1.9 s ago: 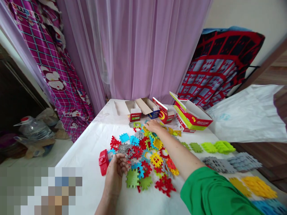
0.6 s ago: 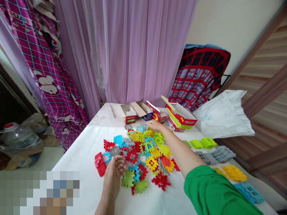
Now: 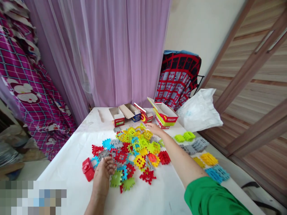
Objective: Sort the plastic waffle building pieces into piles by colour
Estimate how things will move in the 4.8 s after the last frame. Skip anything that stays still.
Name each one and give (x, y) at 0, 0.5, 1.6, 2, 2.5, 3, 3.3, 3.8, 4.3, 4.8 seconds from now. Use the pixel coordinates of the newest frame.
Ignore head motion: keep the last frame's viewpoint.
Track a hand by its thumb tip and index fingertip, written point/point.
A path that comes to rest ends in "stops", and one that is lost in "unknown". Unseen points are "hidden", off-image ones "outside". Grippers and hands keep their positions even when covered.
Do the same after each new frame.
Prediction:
grey triangular waffle piece: hidden hidden (154, 140) (159, 142) (163, 181) (167, 177) (166, 174) (166, 174) (166, 171) (149, 164)
left hand: (105, 158)/(111, 159) (114, 163)/(114, 163) (115, 162)/(114, 163) (115, 162)/(114, 163) (151, 170)/(152, 165) (162, 159)/(158, 149) (165, 161)/(163, 152) (168, 163)/(167, 155) (139, 159)/(141, 154) (122, 174)/(125, 170)
right hand: (147, 127)/(143, 125) (163, 147)/(157, 142) (158, 147)/(154, 143) (165, 145)/(161, 141) (174, 187)/(168, 183) (177, 181)/(173, 178) (177, 178)/(173, 176) (177, 178)/(173, 175) (175, 178)/(172, 177) (155, 169)/(153, 169)

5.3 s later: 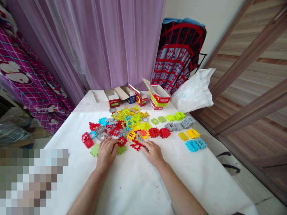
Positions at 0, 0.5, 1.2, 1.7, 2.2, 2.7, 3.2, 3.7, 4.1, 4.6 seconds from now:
red square waffle piece: (122, 142) (122, 142) (125, 143) (127, 145) (128, 145) (131, 146) (132, 148) (132, 148) (154, 134) (162, 131)
left hand: (116, 144)/(119, 142) (121, 147)/(119, 139) (121, 146)/(123, 143) (125, 146)/(123, 142) (125, 147)/(124, 148) (127, 150)/(127, 147) (127, 149)/(126, 150) (128, 151)/(126, 151) (125, 149)/(126, 153) (126, 149)/(127, 153)
right hand: (143, 147)/(140, 145) (142, 134)/(141, 130) (138, 146)/(134, 141) (132, 151)/(133, 139) (133, 149)/(132, 141) (137, 144)/(134, 143) (132, 151)/(132, 141) (133, 152)/(131, 142) (152, 138)/(151, 128) (159, 136)/(156, 127)

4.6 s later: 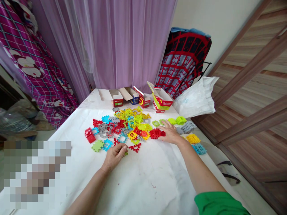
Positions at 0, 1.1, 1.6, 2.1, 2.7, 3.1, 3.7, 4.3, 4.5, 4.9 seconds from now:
green square waffle piece: (98, 146) (100, 146) (109, 144) (108, 145) (108, 145) (108, 146) stops
left hand: (127, 147)/(127, 151) (97, 139)/(99, 138) (112, 143)/(113, 140) (112, 142)/(114, 141) stops
right hand: (160, 138)/(157, 129) (131, 148)/(127, 148) (129, 143)/(127, 143) (119, 129)/(118, 129) (123, 123)/(123, 124) (136, 133)/(134, 135) (128, 140)/(127, 135) (126, 139)/(128, 135) (126, 139)/(129, 135) (140, 135)/(144, 132)

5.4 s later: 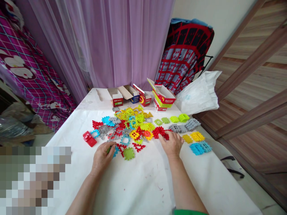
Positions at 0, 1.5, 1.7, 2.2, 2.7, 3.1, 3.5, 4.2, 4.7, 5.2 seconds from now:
green square waffle piece: (129, 153) (129, 153) (129, 153) (129, 153) (129, 153) (130, 154) (127, 143) (120, 139) (119, 141) (136, 129)
red plastic toy block: (90, 139) (90, 139) (90, 139) (90, 139) (90, 139) (90, 139) (90, 139) (84, 142) stops
left hand: (114, 146)/(116, 145) (114, 145)/(116, 145) (114, 146)/(116, 145) (115, 146)/(116, 145) (115, 147)/(117, 146) (129, 162)/(128, 152) (124, 144)/(124, 141) (107, 143)/(108, 141) stops
right hand: (161, 134)/(164, 133) (134, 145)/(135, 148) (134, 146)/(135, 149) (132, 144)/(133, 147) (134, 144)/(135, 148) (138, 142)/(138, 144) (138, 141)/(138, 144) (123, 144)/(122, 138) (115, 146)/(117, 136) (135, 134)/(135, 125)

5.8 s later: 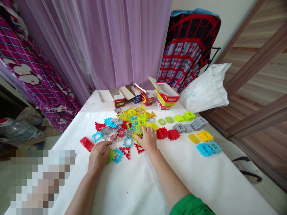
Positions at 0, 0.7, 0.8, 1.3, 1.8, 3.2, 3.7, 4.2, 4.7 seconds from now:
green square waffle piece: (139, 130) (139, 130) (139, 130) (139, 131) (167, 114) hidden hidden (170, 119) (170, 119)
left hand: (109, 145)/(112, 143) (109, 145)/(112, 144) (109, 145)/(112, 144) (109, 145)/(111, 143) (109, 144)/(111, 143) (110, 144)/(111, 143) (109, 144)/(110, 143) (105, 143)/(105, 138) (105, 143)/(104, 137)
right hand: (137, 134)/(140, 128) (137, 134)/(140, 128) (138, 134)/(140, 127) (137, 135)/(139, 129) (165, 118)/(168, 112) (166, 125)/(159, 120) (163, 126)/(161, 120) (144, 131)/(140, 131) (134, 148)/(130, 148)

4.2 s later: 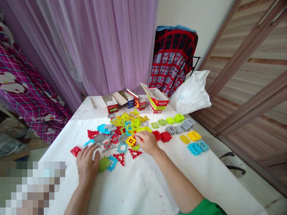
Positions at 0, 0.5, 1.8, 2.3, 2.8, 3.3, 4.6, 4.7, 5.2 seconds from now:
green window waffle piece: hidden hidden hidden (137, 140) (143, 144) (141, 144) (154, 124) stops
right hand: (138, 136)/(134, 136) (129, 153)/(124, 154) (122, 133)/(121, 132) (137, 142)/(136, 141) (145, 146)/(143, 141) (139, 149)/(141, 142) (157, 129)/(152, 124) (157, 129)/(152, 124) (157, 128)/(151, 122)

